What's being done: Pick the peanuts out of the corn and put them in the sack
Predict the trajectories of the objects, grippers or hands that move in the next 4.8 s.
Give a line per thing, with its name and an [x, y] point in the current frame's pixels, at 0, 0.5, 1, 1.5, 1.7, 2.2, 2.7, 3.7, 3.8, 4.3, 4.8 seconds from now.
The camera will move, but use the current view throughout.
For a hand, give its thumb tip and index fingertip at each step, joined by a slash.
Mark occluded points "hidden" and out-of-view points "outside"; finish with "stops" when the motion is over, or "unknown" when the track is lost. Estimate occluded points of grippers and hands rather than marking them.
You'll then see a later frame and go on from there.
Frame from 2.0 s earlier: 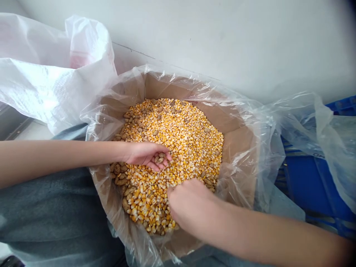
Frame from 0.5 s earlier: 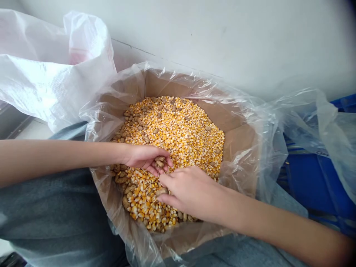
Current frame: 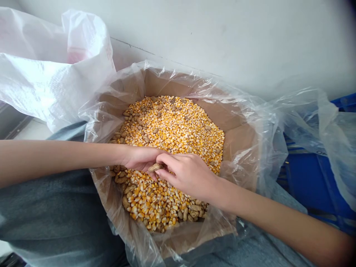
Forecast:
handful of peanuts in shells: [158, 166] [156, 162] [159, 159] [159, 159] [159, 159] [159, 156] [158, 158] [155, 160] [159, 158] [155, 161] [157, 160]
left hand: [174, 160]/[170, 169] [172, 156]/[169, 163] [173, 152]/[173, 165] [173, 151]/[174, 163] [173, 151]/[174, 163] [172, 154]/[172, 164] [171, 153]/[170, 160] [169, 156]/[171, 160] [166, 157]/[170, 159] [167, 155]/[168, 158] [169, 154]/[170, 160]
right hand: [160, 171]/[161, 167] [157, 172]/[159, 166] [126, 211]/[125, 198] [128, 213]/[129, 203] [128, 213]/[126, 209] [140, 189]/[138, 186] [148, 175]/[143, 170] [152, 173]/[147, 172] [156, 169]/[151, 166] [156, 168]/[149, 161] [161, 160]/[161, 154]

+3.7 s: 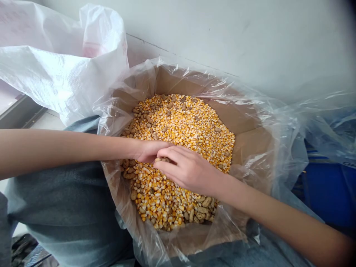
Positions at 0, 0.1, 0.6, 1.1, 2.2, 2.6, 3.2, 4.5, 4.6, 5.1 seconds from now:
handful of peanuts in shells: [164, 159] [169, 156] [164, 160] [167, 159] [166, 160] [168, 155] [169, 153] [166, 149] stops
left hand: [179, 155]/[181, 159] [176, 156]/[180, 159] [177, 154]/[178, 157] [179, 154]/[180, 160] [175, 140]/[178, 154] [179, 140]/[182, 154] [176, 138]/[184, 153] stops
right hand: [163, 171]/[157, 169] [167, 167]/[161, 164] [166, 166]/[159, 159] [172, 159]/[171, 153] [166, 159]/[165, 160] [176, 154]/[175, 155] [137, 209]/[134, 195] [161, 177]/[162, 175] [156, 191]/[158, 189] [158, 190]/[158, 190]

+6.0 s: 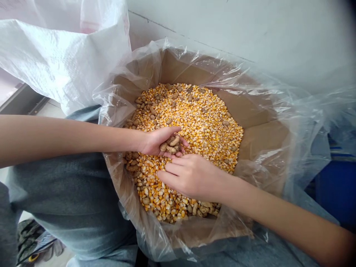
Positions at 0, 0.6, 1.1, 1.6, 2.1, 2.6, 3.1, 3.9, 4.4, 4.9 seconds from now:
handful of peanuts in shells: [171, 145] [170, 145] [170, 145] [170, 147] [170, 147] [170, 137] [171, 126] hidden hidden [158, 128]
left hand: [181, 129]/[187, 145] [182, 130]/[188, 146] [182, 131]/[187, 145] [185, 136]/[185, 146] [184, 132]/[188, 148] [183, 125]/[189, 137] [183, 110]/[187, 123] unknown
right hand: [167, 176]/[168, 178] [174, 185]/[172, 183] [176, 170]/[174, 168] [184, 145]/[178, 141] [188, 170]/[187, 167] [187, 145]/[190, 144] [206, 126]/[205, 117] [171, 170]/[172, 173] unknown

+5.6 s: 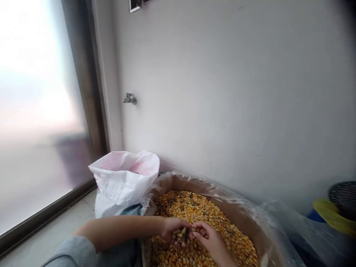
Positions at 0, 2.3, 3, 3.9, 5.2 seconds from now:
left hand: [193, 226]/[190, 236] [181, 192]/[181, 192] [188, 194]/[191, 194] [199, 229]/[202, 240] [195, 194]/[198, 196]
right hand: [193, 231]/[191, 229] [231, 210]/[226, 213] unknown

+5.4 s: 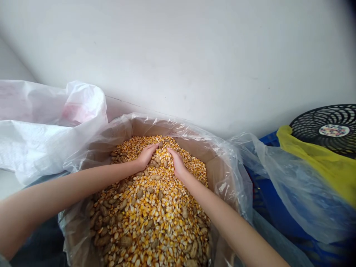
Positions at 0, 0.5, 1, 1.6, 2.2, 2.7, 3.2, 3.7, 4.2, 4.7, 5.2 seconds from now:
handful of peanuts in shells: hidden hidden hidden hidden [130, 207] [117, 207] [120, 206] [117, 200] [121, 207] [119, 206] [119, 209]
left hand: [159, 144]/[162, 145] [155, 176]/[158, 179] [158, 244]/[170, 235] [130, 181]/[138, 182] [134, 195]/[140, 205] [126, 192]/[133, 194] [127, 192]/[133, 196] [122, 188]/[128, 190] [128, 193]/[132, 198] [127, 190]/[133, 196] [127, 192]/[135, 198]
right hand: [168, 149]/[165, 149] [165, 174]/[163, 181] [167, 203]/[175, 221] [158, 237]/[144, 232] [148, 206]/[139, 204] [153, 202]/[145, 199] [148, 205]/[142, 199] [144, 215]/[139, 214] [134, 245]/[137, 236] [136, 237]/[129, 230] [151, 238]/[150, 238]

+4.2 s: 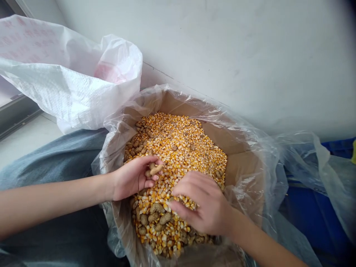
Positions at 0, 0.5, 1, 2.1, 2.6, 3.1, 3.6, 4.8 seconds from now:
handful of peanuts in shells: [153, 171] [152, 170] [150, 172] [149, 173] [150, 173] [150, 174] [154, 179] [154, 179]
left hand: [160, 161]/[163, 166] [159, 158]/[165, 165] [158, 160]/[165, 167] [157, 161]/[164, 169] [157, 161]/[164, 169] [159, 162]/[166, 171] [164, 168]/[171, 179] [163, 168]/[171, 178]
right hand: [169, 205]/[170, 198] [172, 199]/[163, 191] [178, 204]/[175, 202] [178, 202]/[177, 198] [182, 199]/[184, 202] [179, 196]/[176, 191] [172, 225]/[175, 220] [167, 222]/[172, 219]

